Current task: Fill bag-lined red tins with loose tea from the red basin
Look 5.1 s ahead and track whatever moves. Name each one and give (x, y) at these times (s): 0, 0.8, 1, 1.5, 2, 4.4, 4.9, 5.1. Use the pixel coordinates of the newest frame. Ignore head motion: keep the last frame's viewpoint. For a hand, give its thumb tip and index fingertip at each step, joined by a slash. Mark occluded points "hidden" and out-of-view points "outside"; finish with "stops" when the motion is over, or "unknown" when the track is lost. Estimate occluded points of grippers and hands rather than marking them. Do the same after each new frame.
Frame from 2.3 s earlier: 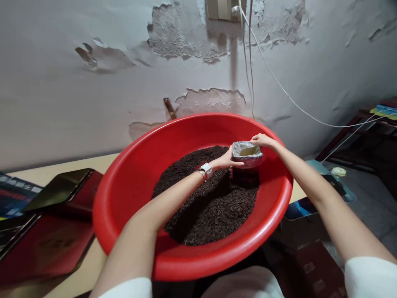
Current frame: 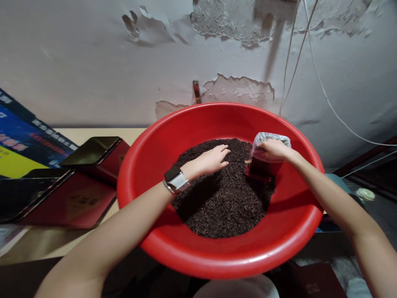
red tin lined with a clear plastic bag: (267, 157) (240, 154) (242, 159) (246, 156) (244, 160) (245, 156) stops
left hand: (227, 163)/(230, 153) (224, 150)/(225, 140) (226, 143)/(227, 139) (230, 153)/(234, 149) (232, 157)/(233, 158) unknown
right hand: (262, 154)/(260, 153) (232, 156)/(235, 155) (234, 164)/(237, 165) (223, 172)/(223, 173) (225, 227)/(210, 204) (220, 165)/(223, 165) (221, 208)/(212, 197) (228, 239)/(207, 219)

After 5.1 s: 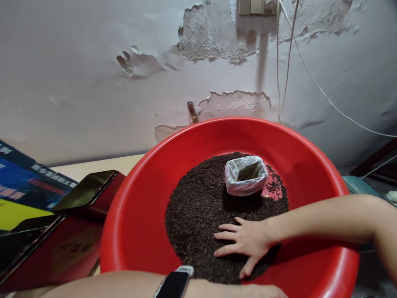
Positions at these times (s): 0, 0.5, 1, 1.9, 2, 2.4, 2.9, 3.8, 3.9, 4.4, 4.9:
right hand: (241, 284)/(214, 257) (237, 261)/(227, 240) (233, 176)/(232, 170) (233, 247)/(230, 234) (229, 239)/(229, 229) (236, 165)/(237, 160) (260, 231)/(254, 211) (226, 246)/(229, 218) (226, 252)/(228, 223) (221, 209)/(222, 200) (229, 178)/(235, 168)

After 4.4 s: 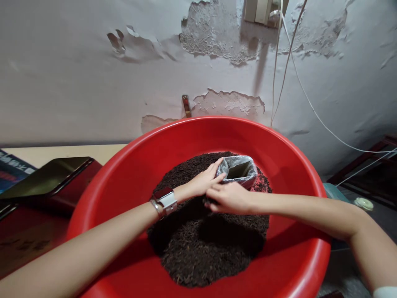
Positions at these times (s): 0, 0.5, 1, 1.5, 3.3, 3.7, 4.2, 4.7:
red tin lined with a clear plastic bag: (237, 174) (233, 177) (233, 177) (231, 179) (227, 181) stops
left hand: (224, 175)/(222, 158) (213, 181)/(213, 179) (216, 203)/(210, 187) (207, 166)/(205, 165) (205, 179)/(202, 177) (224, 163)/(222, 159) unknown
right hand: (208, 205)/(210, 197) (219, 175)/(225, 166) (232, 160)/(237, 153) (235, 158)/(238, 161) (232, 161)/(234, 162) stops

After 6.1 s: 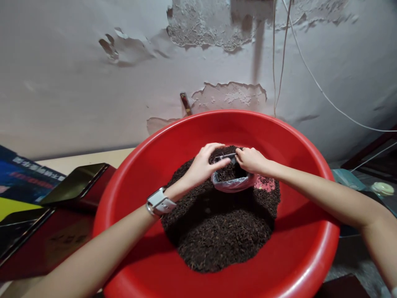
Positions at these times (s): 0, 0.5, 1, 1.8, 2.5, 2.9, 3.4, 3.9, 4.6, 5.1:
left hand: (227, 158)/(225, 148) (219, 191)/(216, 173) (213, 214)/(219, 191) (215, 224)/(228, 213) (240, 171)/(243, 160) (240, 258)/(262, 231) (248, 207)/(256, 198) (253, 210)/(254, 202) (231, 227)/(245, 217) (236, 173)/(240, 161)

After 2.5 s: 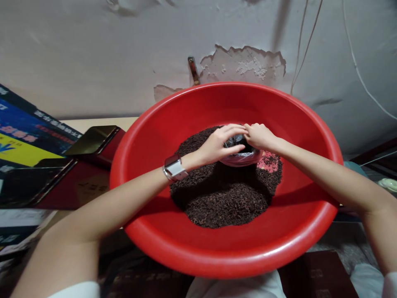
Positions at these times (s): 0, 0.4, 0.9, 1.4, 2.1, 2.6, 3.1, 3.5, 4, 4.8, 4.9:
left hand: (244, 146)/(249, 136) (235, 222)/(258, 204) (248, 182)/(257, 175) (252, 184)/(255, 178) (230, 197)/(243, 191) (241, 147)/(245, 137) (231, 229)/(260, 210) (237, 214)/(256, 204) (232, 221)/(247, 210) (249, 193)/(247, 190) (240, 207)/(248, 195)

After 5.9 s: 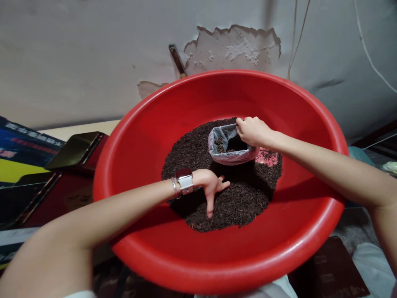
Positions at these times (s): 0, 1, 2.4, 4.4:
red tin lined with a clear plastic bag: (231, 147) (234, 150) (241, 144) (244, 144)
left hand: (207, 218)/(230, 187) (234, 144)/(241, 126) (228, 135)/(233, 133) (217, 166)/(219, 167)

